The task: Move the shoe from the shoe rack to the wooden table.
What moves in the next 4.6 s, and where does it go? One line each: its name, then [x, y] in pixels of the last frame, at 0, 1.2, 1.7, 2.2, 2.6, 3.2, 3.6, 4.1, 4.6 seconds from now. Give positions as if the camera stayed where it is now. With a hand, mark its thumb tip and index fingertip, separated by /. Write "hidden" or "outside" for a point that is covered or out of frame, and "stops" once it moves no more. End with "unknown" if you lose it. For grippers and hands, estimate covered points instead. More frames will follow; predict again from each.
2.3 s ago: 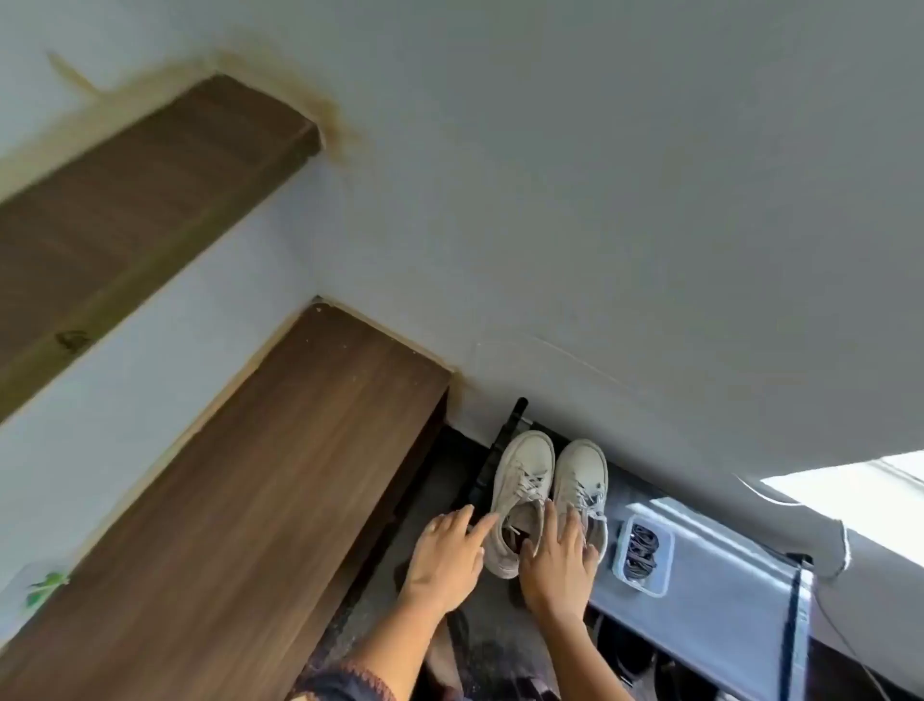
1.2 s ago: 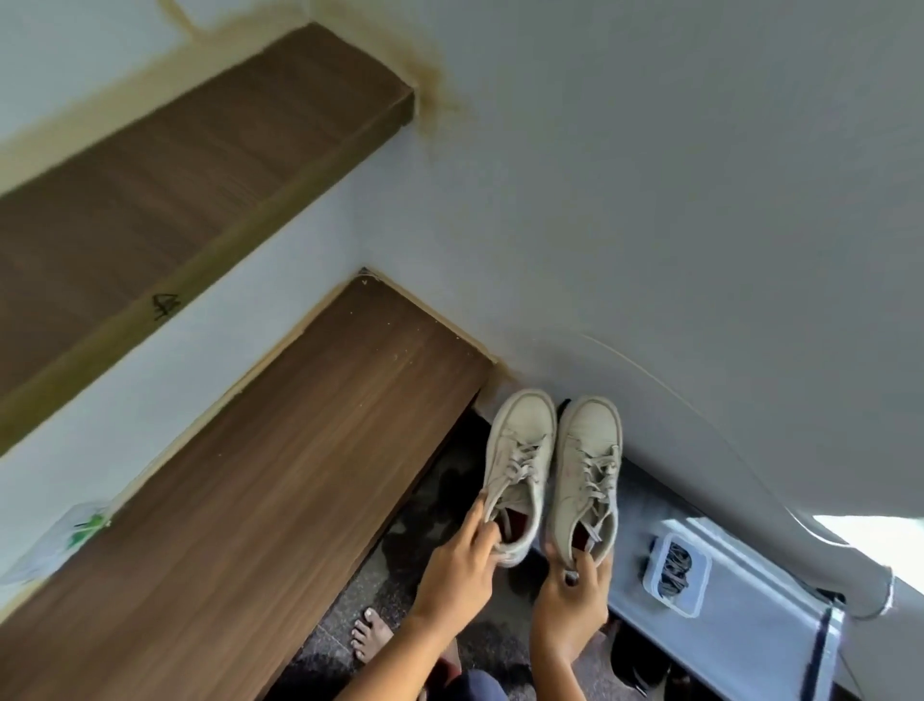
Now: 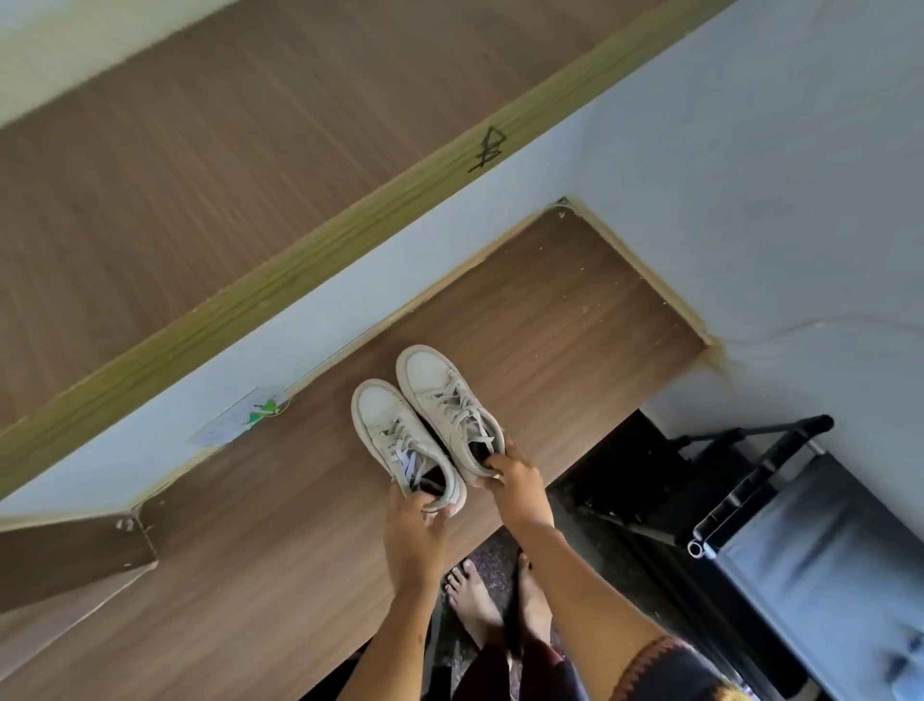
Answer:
white sneaker: [404, 445] [412, 459] [412, 459] [412, 459] [412, 459] [412, 459] [412, 459] [412, 459] [405, 468]
clear plastic container with black laces: [910, 674] [910, 674] [910, 674] [842, 556] [655, 419] [543, 372] [551, 374] stops
left hand: [450, 510]/[445, 503] [773, 580]/[784, 563] [877, 637]/[881, 608] [842, 575]/[841, 548] [662, 451]/[647, 426] [550, 401]/[544, 384] [538, 415]/[544, 396] [465, 520]/[466, 497] [461, 556]/[450, 530]
right hand: [483, 485]/[478, 477] [850, 634]/[901, 640] outside outside/[923, 605] [728, 456]/[726, 438] [588, 381]/[585, 367] [581, 402]/[578, 382] [516, 504]/[513, 479] [501, 538]/[498, 508]

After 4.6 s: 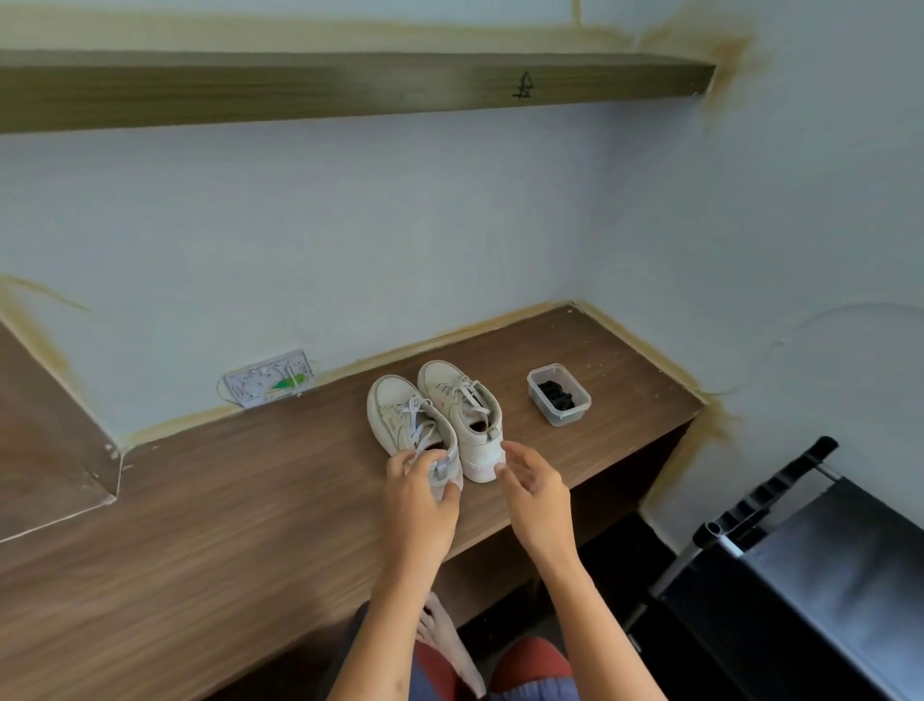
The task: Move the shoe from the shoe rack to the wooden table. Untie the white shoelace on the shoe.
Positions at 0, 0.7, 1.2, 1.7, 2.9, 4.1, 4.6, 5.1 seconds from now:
white sneaker: [410, 429] [409, 423] [371, 416] [356, 400] [482, 425] [490, 429] stops
white sneaker: [463, 416] [462, 409] [433, 433] [393, 447] [432, 447] stops
white shoelace: [466, 396] [464, 397] [425, 421] [395, 426] [435, 430] [430, 423] stops
left hand: [454, 481]/[447, 450] [461, 445]/[448, 456] [425, 447]/[399, 427] [366, 470]/[332, 428] [427, 432]/[407, 395] [415, 415]/[414, 413] [382, 393]/[405, 386] [316, 406]/[329, 394]
right hand: [499, 462]/[499, 438] [474, 436]/[468, 435] [426, 480]/[423, 446] [450, 399]/[444, 397] [477, 470]/[510, 448] [432, 410]/[426, 398] [455, 398]/[454, 394] [510, 386]/[500, 387]

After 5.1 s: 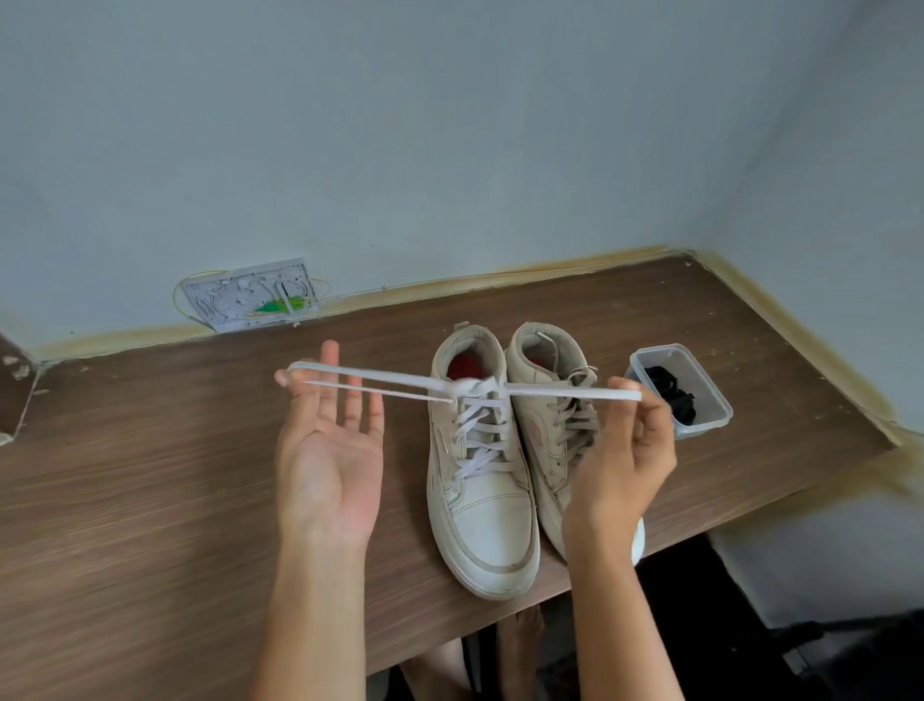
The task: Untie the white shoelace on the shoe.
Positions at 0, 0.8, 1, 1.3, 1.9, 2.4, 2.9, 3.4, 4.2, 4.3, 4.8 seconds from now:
white shoelace: [478, 402] [474, 422] [462, 424] [468, 420] [476, 413] [458, 412] [463, 416] [485, 411] [487, 416] stops
left hand: [296, 364]/[321, 348] [372, 416]/[384, 435] [407, 395]/[405, 382] [473, 439]/[474, 373] [473, 437]/[464, 362] [471, 431]/[460, 364] [472, 433]/[460, 366] [468, 437]/[455, 378] [448, 432]/[430, 385] [453, 433]/[444, 388] [468, 404]/[474, 396]
right hand: [632, 384]/[612, 380] [550, 394]/[544, 372] [480, 401]/[471, 389] [496, 401]/[487, 394] [505, 392]/[493, 385] [477, 402]/[467, 397] [492, 386]/[483, 375] [602, 382]/[601, 376] [620, 393]/[625, 373] [586, 411]/[601, 375] [437, 499]/[512, 434]

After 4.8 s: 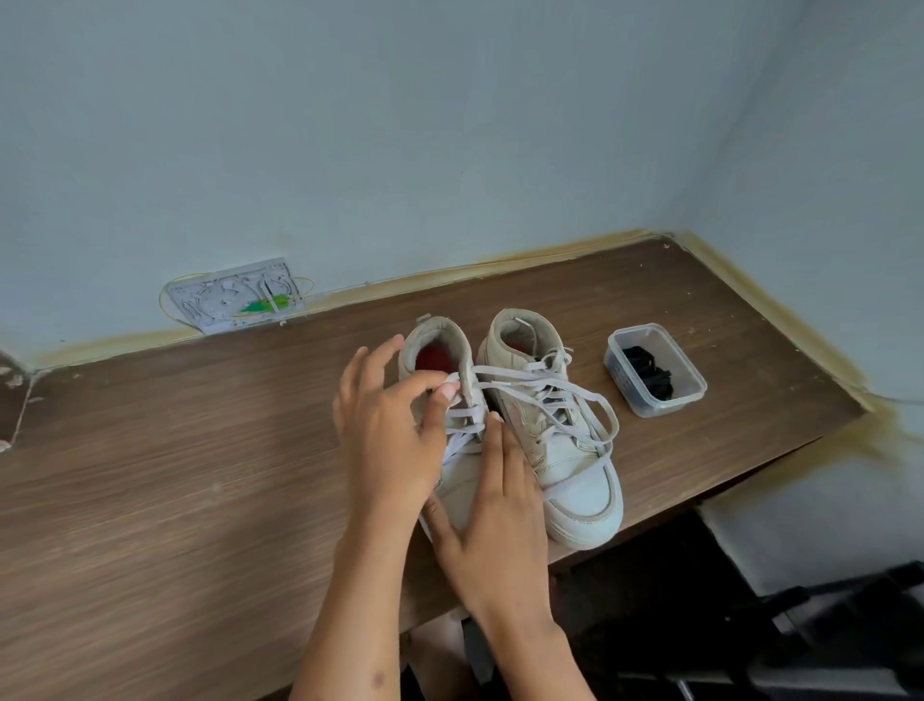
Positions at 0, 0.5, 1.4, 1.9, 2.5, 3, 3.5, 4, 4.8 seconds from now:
white sneaker: [452, 448] [450, 445] [450, 441] [440, 439] [451, 438] [444, 436] [451, 436] [446, 433] [444, 425]
white shoelace: [465, 405] [461, 399] [455, 396] [443, 398] [453, 396] [443, 394] [446, 397] [445, 401] [440, 395]
left hand: [447, 389]/[453, 381] [447, 378]/[441, 362] [434, 384]/[434, 378] [358, 356]/[331, 337] [423, 372]/[428, 372] [382, 355]/[367, 312] [396, 373]/[405, 369] [414, 379]/[426, 363] [392, 360]/[390, 363]
right hand: [420, 480]/[492, 416] [420, 474]/[489, 418] [441, 473]/[487, 422] [420, 469]/[490, 426] [423, 475]/[481, 417] [410, 469]/[484, 417] [426, 483]/[470, 416] [406, 467]/[471, 416] [405, 453]/[471, 408]

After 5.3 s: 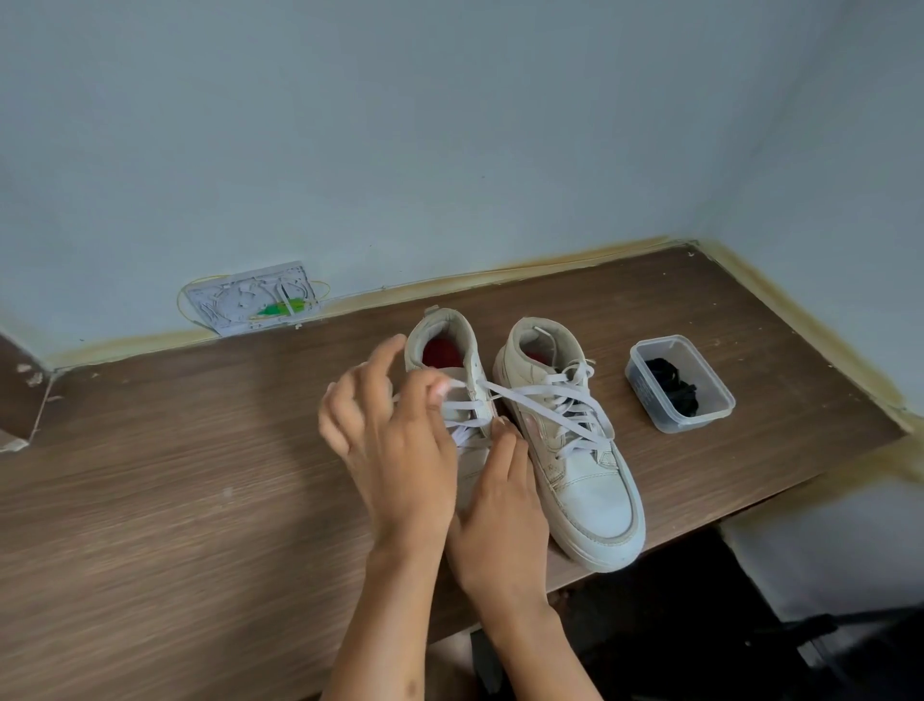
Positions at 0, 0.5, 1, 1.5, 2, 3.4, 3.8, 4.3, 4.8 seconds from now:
white sneaker: [463, 439] [469, 439] [455, 436] [464, 437] [452, 437] [449, 435] [453, 436] [458, 435] [445, 433]
white shoelace: [462, 408] [467, 406] [448, 408] [467, 409] [444, 410] [437, 407] [453, 414] [445, 411] [431, 423]
left hand: [429, 389]/[440, 385] [455, 402]/[460, 388] [366, 372]/[378, 366] [442, 403]/[455, 397] [374, 367]/[373, 342] [363, 371]/[354, 355] [442, 394]/[440, 377] [406, 380]/[415, 384] [372, 401]/[372, 374]
right hand: [440, 483]/[487, 424] [442, 475]/[489, 422] [419, 471]/[486, 421] [438, 477]/[486, 419] [419, 472]/[481, 413] [410, 474]/[476, 416] [428, 489]/[475, 419] [429, 483]/[480, 426] [437, 443]/[474, 430]

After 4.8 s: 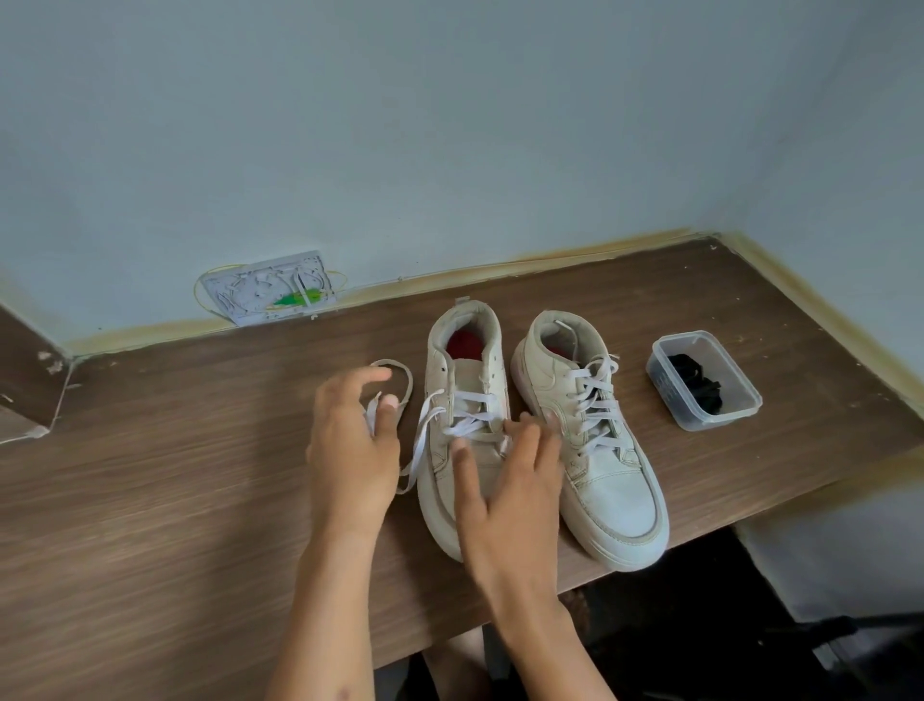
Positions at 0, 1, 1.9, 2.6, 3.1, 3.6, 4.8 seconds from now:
left hand: [390, 395]/[391, 367] [477, 448]/[453, 342] [469, 445]/[387, 366] [472, 445]/[393, 363] [472, 445]/[406, 358] [470, 445]/[410, 362] [470, 444]/[418, 358]
right hand: [457, 438]/[493, 425] [521, 389]/[512, 359] [483, 394]/[474, 373] [509, 391]/[505, 365] [495, 394]/[485, 385] [494, 388]/[491, 363] [488, 399]/[482, 392]

